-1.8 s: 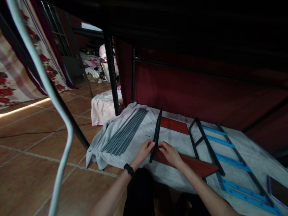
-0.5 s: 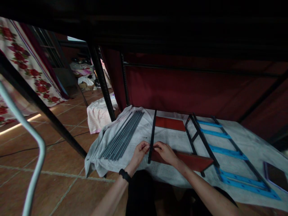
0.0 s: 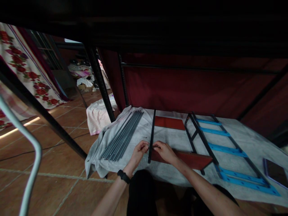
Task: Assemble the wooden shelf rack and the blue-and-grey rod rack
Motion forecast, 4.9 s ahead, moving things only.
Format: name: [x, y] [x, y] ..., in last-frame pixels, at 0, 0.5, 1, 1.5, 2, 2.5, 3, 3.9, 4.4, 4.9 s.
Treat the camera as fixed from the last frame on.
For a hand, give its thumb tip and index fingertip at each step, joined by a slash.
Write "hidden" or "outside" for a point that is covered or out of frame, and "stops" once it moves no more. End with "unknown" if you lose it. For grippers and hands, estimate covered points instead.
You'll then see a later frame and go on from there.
left hand: [150, 145]/[148, 146] [148, 144]/[147, 149] [149, 145]/[147, 149] [149, 144]/[147, 151] [149, 144]/[149, 151] [150, 144]/[149, 149] [151, 145]/[149, 149] [152, 144]/[150, 149] [142, 139]/[144, 137] [142, 139]/[142, 141]
right hand: [155, 148]/[152, 148] [155, 148]/[152, 148] [156, 148]/[153, 147] [155, 148]/[152, 148] [155, 148]/[151, 147] [156, 148]/[152, 147] [157, 149]/[156, 150] [158, 150]/[155, 149] [176, 167]/[168, 159] unknown

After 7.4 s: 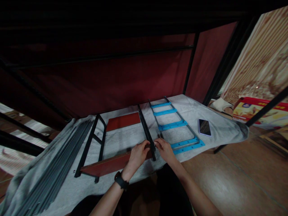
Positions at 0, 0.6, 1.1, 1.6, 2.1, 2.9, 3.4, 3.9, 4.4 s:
left hand: [148, 149]/[151, 145] [148, 149]/[150, 145] [148, 149]/[150, 145] [148, 149]/[150, 146] [148, 149]/[151, 146] [148, 149]/[150, 147] [147, 150]/[150, 148] [146, 150]/[150, 149] [140, 156]/[144, 149]

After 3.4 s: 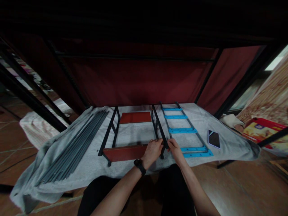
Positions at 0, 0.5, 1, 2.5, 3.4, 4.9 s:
left hand: [162, 146]/[163, 145] [160, 145]/[163, 145] [157, 149]/[161, 143] [97, 149]/[99, 154] [98, 149]/[96, 157] [97, 150]/[98, 156]

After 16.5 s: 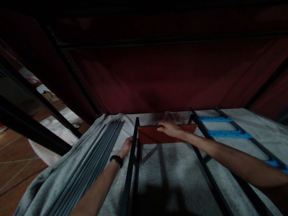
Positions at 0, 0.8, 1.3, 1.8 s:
black-framed wooden shelf rack: [171, 169] [172, 171] [176, 173] [178, 177]

